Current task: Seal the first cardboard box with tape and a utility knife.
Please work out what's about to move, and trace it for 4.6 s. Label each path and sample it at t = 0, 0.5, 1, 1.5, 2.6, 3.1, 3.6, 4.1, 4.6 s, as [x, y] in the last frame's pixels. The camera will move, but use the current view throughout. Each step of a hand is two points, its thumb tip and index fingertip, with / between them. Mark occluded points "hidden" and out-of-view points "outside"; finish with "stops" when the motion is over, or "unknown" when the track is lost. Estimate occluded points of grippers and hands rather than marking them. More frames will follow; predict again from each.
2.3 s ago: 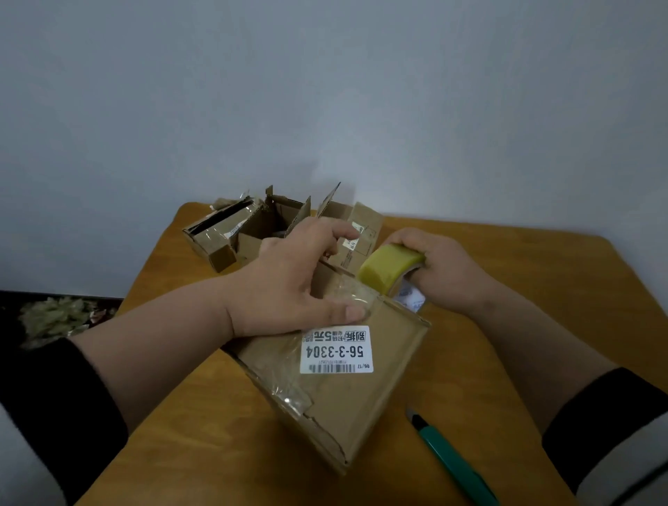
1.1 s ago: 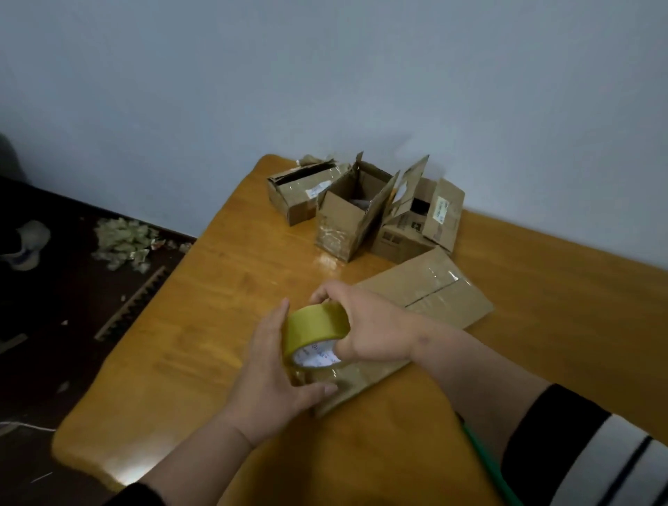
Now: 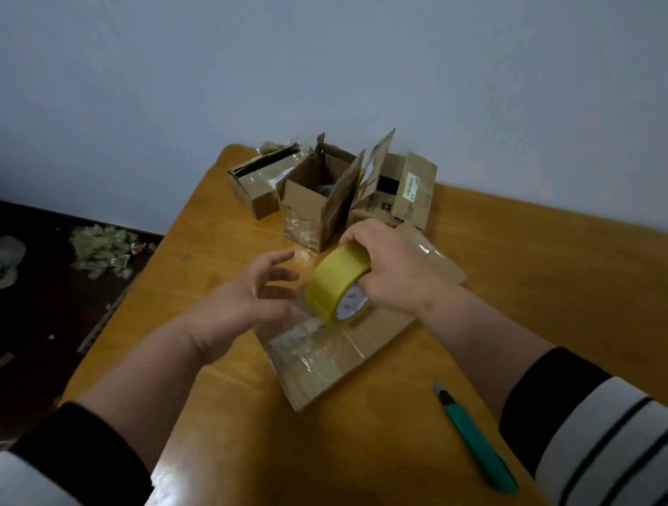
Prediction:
yellowish tape roll: [340, 284] [344, 280] [354, 273] [355, 278] [326, 282] [329, 294] [338, 272] [357, 259] [346, 262]
green utility knife: [476, 438] [476, 438] [463, 419] [430, 372] [319, 365] [323, 360] [329, 356] [344, 344] [350, 337]
left hand: [299, 314]/[299, 257] [357, 277]/[349, 274] [355, 264]/[356, 267] [358, 268]/[359, 272] [327, 265]/[327, 271] [329, 277]/[328, 282] [338, 262]/[338, 264] [358, 247]/[355, 252] [341, 250]/[344, 255]
right hand: [358, 274]/[339, 245] [363, 285]/[360, 235] [456, 422]/[483, 416] [417, 376]/[425, 363] [322, 383]/[328, 386] [330, 386]/[330, 391] [331, 372]/[336, 368] [350, 366]/[353, 369] [351, 353]/[359, 362]

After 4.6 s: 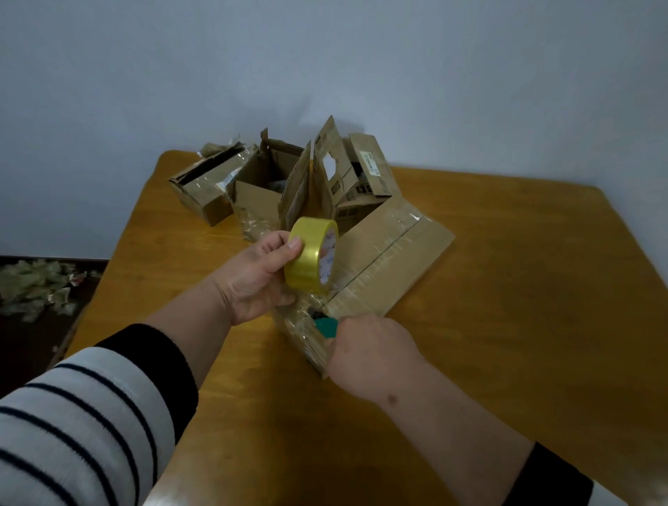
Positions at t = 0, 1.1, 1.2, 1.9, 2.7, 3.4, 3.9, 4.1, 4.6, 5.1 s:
yellowish tape roll: [312, 255] [357, 252] [362, 254] [358, 220] [205, 297] [174, 309] [148, 323] [153, 333] [175, 339] [176, 362]
green utility knife: [328, 327] [344, 330] [346, 329] [340, 324] [383, 353] [388, 377] stops
left hand: [305, 243]/[308, 248] [343, 251]/[343, 255] [344, 251]/[343, 258] [319, 214]/[324, 221] [202, 283]/[196, 297] [174, 282]/[192, 294] [167, 292]/[182, 306] [175, 299]/[184, 315] [195, 315]/[194, 335] [182, 346]/[161, 337]
right hand: [331, 342]/[340, 348] [348, 340]/[358, 346] [350, 337]/[362, 347] [344, 330]/[348, 330] [373, 359]/[388, 354] [213, 358]/[238, 337] [225, 341]/[224, 337] [227, 355]/[222, 355] [231, 383]/[229, 385] [237, 406]/[229, 408]

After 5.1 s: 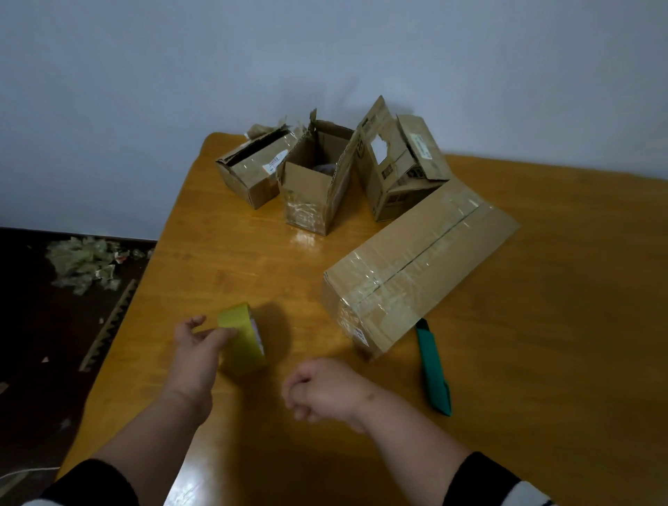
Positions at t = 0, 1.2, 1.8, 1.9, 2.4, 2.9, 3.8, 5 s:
long cardboard box: [415, 266] [420, 260] [389, 262] [387, 262] [366, 269] [353, 270] [355, 275] [357, 262]
left hand: [231, 325]/[211, 315] [375, 321]/[370, 281] [366, 318]/[345, 284] [371, 324]/[341, 276] [387, 306]/[344, 255] [342, 279]/[319, 247] [280, 266]/[280, 287] [262, 125]/[285, 158]
right hand: [286, 388]/[279, 390] [393, 302]/[385, 263] [365, 319]/[349, 281] [371, 308]/[352, 276] [388, 282]/[375, 253] [421, 245]/[430, 216] [445, 237]/[438, 245] [492, 254]/[481, 239]

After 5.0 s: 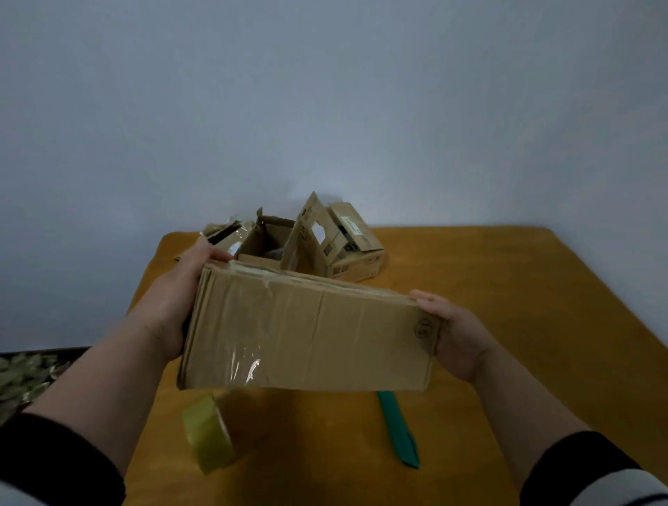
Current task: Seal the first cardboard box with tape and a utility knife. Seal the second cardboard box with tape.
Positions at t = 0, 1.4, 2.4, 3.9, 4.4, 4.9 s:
long cardboard box: [311, 332] [529, 276] [596, 239] hidden hidden [496, 226]
left hand: [215, 236]/[235, 257] [511, 283]/[474, 271] [598, 274]/[563, 257] [204, 303]/[200, 298] [215, 355]/[191, 390] [227, 396]/[223, 398]
right hand: [409, 306]/[404, 296] [552, 305]/[545, 308] [635, 276]/[628, 292] [264, 275]/[277, 247] [240, 325]/[248, 327] [221, 379]/[215, 405]

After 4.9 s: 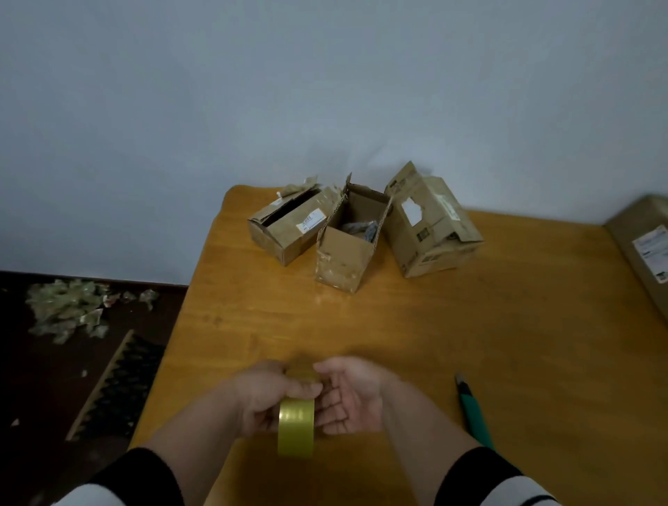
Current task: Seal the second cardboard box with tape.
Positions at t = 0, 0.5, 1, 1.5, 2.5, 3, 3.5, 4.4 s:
yellowish tape roll: [296, 423] [331, 337] [313, 366] [301, 361] [343, 369] [314, 325] [301, 310] [287, 365]
small cardboard box with torn flap: [352, 238] [352, 238] [352, 238] [352, 238] [352, 238] [351, 230] [360, 234] [360, 303]
left hand: [325, 396]/[308, 386] [277, 292]/[271, 279] [298, 311]/[298, 319] [273, 304]/[278, 315] [327, 306]/[328, 314] [301, 284]/[304, 290] [295, 272]/[299, 276] [289, 318]/[299, 319]
right hand: [311, 369]/[302, 395] [332, 351]/[320, 333] [318, 379]/[311, 371] [302, 369]/[305, 369] [349, 344]/[351, 341] [344, 259]/[345, 243] [344, 242]/[349, 235] [395, 286]/[404, 300]

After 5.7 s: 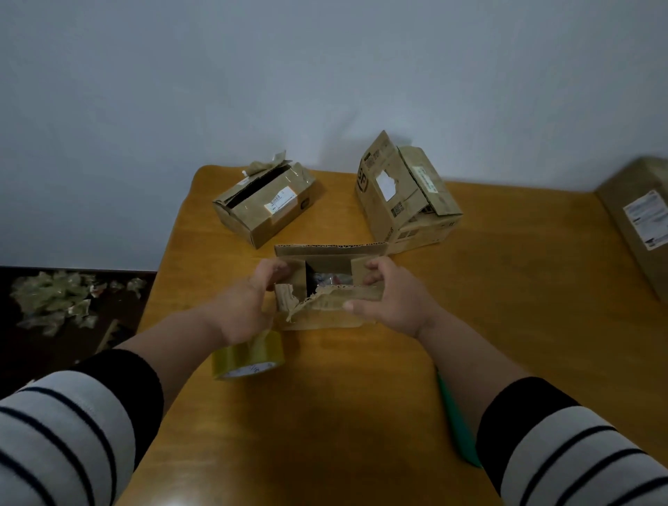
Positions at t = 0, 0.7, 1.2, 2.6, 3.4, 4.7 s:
yellowish tape roll: [248, 355] [246, 354] [247, 355] [251, 355] [253, 338] [312, 399]
left hand: [270, 320]/[287, 263] [257, 319]/[309, 291] [260, 318]/[302, 287] [254, 312]/[274, 271] [242, 311]/[242, 324] [265, 350]/[259, 354]
right hand: [342, 300]/[363, 262] [345, 280]/[376, 237] [348, 282]/[367, 264] [358, 263]/[363, 250] [336, 263]/[332, 255] [335, 408]/[331, 396]

